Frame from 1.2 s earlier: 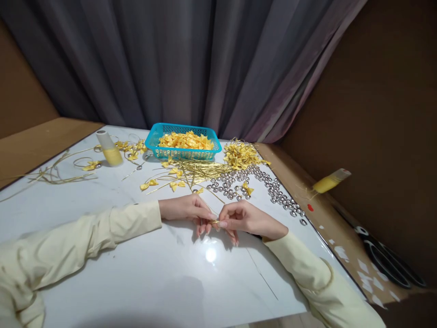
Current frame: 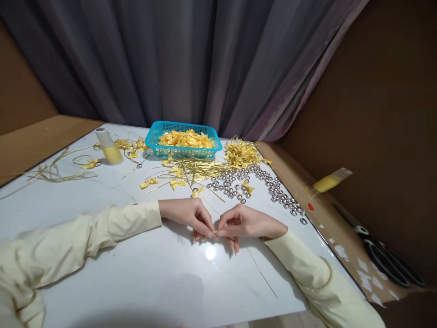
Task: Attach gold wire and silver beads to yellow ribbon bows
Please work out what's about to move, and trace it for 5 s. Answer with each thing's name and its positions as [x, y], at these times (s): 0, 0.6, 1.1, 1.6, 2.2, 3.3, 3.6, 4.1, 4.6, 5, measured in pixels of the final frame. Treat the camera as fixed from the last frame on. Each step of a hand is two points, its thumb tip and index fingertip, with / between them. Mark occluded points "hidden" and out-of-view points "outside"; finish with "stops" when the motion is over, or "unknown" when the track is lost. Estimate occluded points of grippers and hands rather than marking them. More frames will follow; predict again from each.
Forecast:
yellow ribbon bow: [197, 192] [197, 192] [197, 192] [197, 192] [197, 192] [198, 190] [201, 193] [205, 196] stops
gold wire loop with silver bead: [215, 233] [216, 233] [216, 232] [216, 214] [215, 212] [209, 200] [210, 200] [213, 204] stops
left hand: [213, 238]/[216, 240] [215, 235]/[214, 243] [215, 232]/[214, 242] [212, 214]/[215, 222] [210, 209]/[214, 217] [198, 192]/[192, 195] [201, 192]/[197, 199] [205, 192]/[205, 198] [210, 187]/[199, 202] [209, 190]/[199, 203]
right hand: [218, 235]/[220, 240] [218, 234]/[219, 240] [217, 235]/[218, 238] [223, 213]/[215, 216] [227, 217]/[217, 208] [214, 193]/[211, 201] [219, 192]/[212, 201] [216, 193]/[211, 201] [221, 191]/[215, 201] [223, 194]/[217, 203]

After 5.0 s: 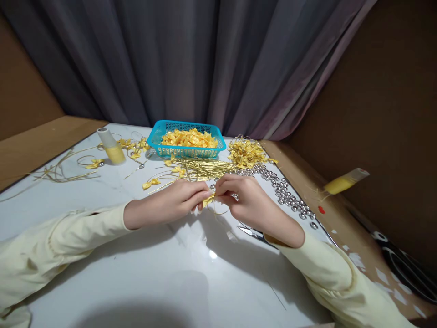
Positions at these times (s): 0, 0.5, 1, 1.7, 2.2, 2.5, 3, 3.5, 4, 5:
yellow ribbon bow: [208, 200] [210, 203] [210, 203] [209, 205] [210, 204] [210, 203] [209, 202] [211, 190] [207, 185] [195, 212]
gold wire loop with silver bead: [218, 207] [218, 207] [218, 208] [216, 211] [217, 211] [217, 211] [215, 209] [210, 200] [205, 198] [193, 220]
left hand: [212, 192]/[201, 207] [211, 199]/[204, 209] [211, 200]/[205, 209] [214, 203]/[203, 213] [212, 200]/[204, 214] [213, 199]/[205, 213] [213, 202]/[208, 212] [212, 193]/[207, 202] [205, 188]/[197, 201] [200, 212]/[194, 220]
right hand: [226, 196]/[219, 207] [222, 199]/[217, 209] [224, 200]/[216, 207] [222, 202]/[214, 211] [224, 202]/[216, 211] [224, 202]/[216, 211] [222, 201]/[214, 206] [216, 196]/[214, 198] [217, 192]/[214, 197] [216, 211]/[214, 205]

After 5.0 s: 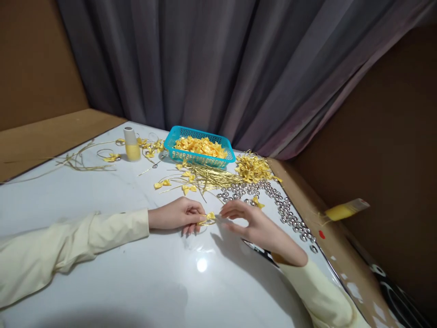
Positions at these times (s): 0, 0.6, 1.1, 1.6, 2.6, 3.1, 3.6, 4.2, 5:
yellow ribbon bow: [208, 218] [207, 219] [209, 220] [210, 219] [209, 221] [208, 222] [209, 216] [205, 201] [198, 187]
gold wire loop with silver bead: [202, 225] [202, 228] [204, 229] [199, 235] [205, 225] [204, 224] [204, 217] [201, 200] [194, 185]
sewing needle with yellow thread: hidden hidden hidden hidden hidden hidden [213, 226] [217, 220] [236, 261]
left hand: [211, 219]/[203, 226] [208, 221]/[204, 228] [206, 221]/[205, 227] [204, 223]/[208, 226] [211, 220]/[206, 228] [212, 220]/[205, 230] [211, 215]/[206, 221] [207, 202]/[201, 210] [197, 190]/[195, 193]
right hand: [226, 220]/[224, 214] [213, 218]/[211, 226] [210, 223]/[212, 236] [206, 227]/[208, 239] [215, 220]/[213, 221] [214, 221]/[212, 224] [209, 229]/[219, 235] [216, 221]/[214, 217] [252, 267]/[243, 258]

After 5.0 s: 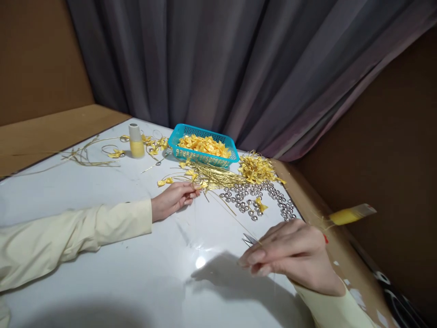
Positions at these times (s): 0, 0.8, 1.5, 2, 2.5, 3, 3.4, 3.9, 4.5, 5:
yellow ribbon bow: [201, 186] [215, 212] [216, 210] [216, 212] [216, 212] [215, 209] [214, 207] [214, 209] [217, 216] [217, 216]
gold wire loop with silver bead: [198, 183] [209, 205] [209, 203] [209, 204] [209, 205] [206, 202] [205, 200] [204, 202] [203, 212] [202, 212]
sewing needle with yellow thread: [242, 261] [224, 232] [220, 223] [219, 225] [220, 224] [217, 220] [216, 218] [216, 218] [218, 223] [219, 224]
left hand: [200, 189]/[199, 191] [211, 212]/[209, 214] [211, 214]/[202, 214] [212, 215]/[206, 215] [212, 214]/[208, 216] [208, 216]/[201, 212] [204, 219]/[207, 209] [204, 220]/[205, 212] [212, 219]/[209, 221] [212, 218]/[208, 219]
right hand: [258, 269]/[250, 259] [223, 229]/[228, 240] [222, 224]/[219, 242] [221, 225]/[221, 246] [221, 225]/[222, 247] [221, 223]/[219, 243] [221, 221]/[217, 236] [224, 225]/[217, 232] [228, 230]/[220, 238] [223, 225]/[222, 239]

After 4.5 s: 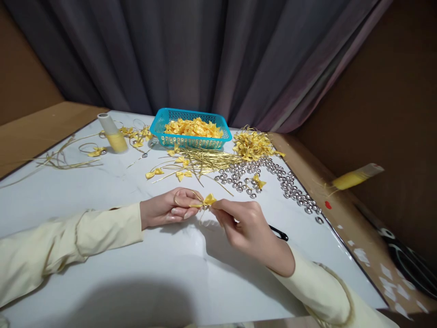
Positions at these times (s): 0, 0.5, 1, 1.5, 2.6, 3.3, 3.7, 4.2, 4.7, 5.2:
yellow ribbon bow: [207, 201] [207, 201] [207, 197] [207, 194] [199, 174] [207, 192] [208, 195] [207, 196] [206, 198] [207, 206]
gold wire loop with silver bead: [191, 199] [191, 199] [192, 194] [195, 192] [191, 170] [196, 185] [196, 187] [195, 188] [195, 190] [195, 197]
sewing needle with yellow thread: [210, 208] [210, 208] [207, 210] [216, 212] [195, 237] [214, 210] [212, 209] [211, 208] [211, 210] [213, 215]
left hand: [202, 205]/[199, 207] [202, 203]/[199, 206] [202, 200]/[198, 202] [204, 196]/[199, 200] [197, 179]/[193, 179] [200, 199]/[198, 194] [202, 200]/[193, 198] [198, 208]/[191, 198] [200, 205]/[190, 202] [202, 207]/[201, 210]
right hand: [220, 213]/[213, 223] [215, 209]/[215, 224] [209, 209]/[211, 223] [215, 209]/[217, 223] [201, 244]/[202, 252] [216, 206]/[216, 219] [215, 206]/[214, 219] [213, 206]/[213, 219] [215, 208]/[214, 221] [219, 214]/[218, 229]

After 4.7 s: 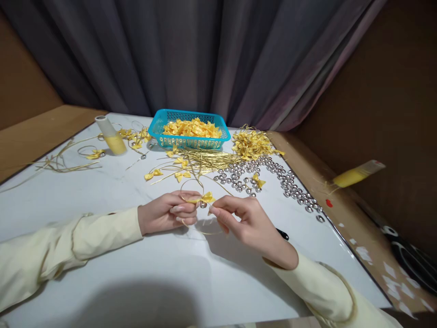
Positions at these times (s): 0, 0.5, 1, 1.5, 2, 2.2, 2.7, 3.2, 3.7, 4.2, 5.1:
yellow ribbon bow: [204, 199] [205, 206] [205, 213] [204, 217] [205, 213] [206, 210] [207, 215] [204, 219] [208, 212] [196, 179] [195, 178]
gold wire loop with silver bead: [193, 190] [192, 197] [192, 203] [196, 209] [197, 203] [197, 202] [198, 215] [199, 220] [201, 213] [190, 174] [189, 173]
sewing needle with yellow thread: [209, 210] [211, 215] [212, 218] [208, 219] [209, 217] [211, 215] [214, 214] [216, 213] [219, 212] [214, 265] [200, 280]
left hand: [198, 206]/[187, 203] [200, 208]/[199, 211] [202, 212]/[198, 215] [202, 216]/[199, 217] [201, 212]/[200, 213] [201, 209]/[200, 211] [207, 214]/[201, 222] [206, 218]/[203, 226] [205, 211]/[201, 220] [195, 181]/[192, 186] [192, 184]/[190, 183]
right hand: [213, 209]/[212, 222] [217, 215]/[217, 230] [216, 218]/[219, 235] [213, 218]/[211, 232] [210, 214]/[213, 228] [212, 213]/[216, 227] [225, 219]/[222, 229] [219, 218]/[211, 229] [222, 212]/[218, 222] [214, 266]/[220, 277] [199, 278]/[207, 288]

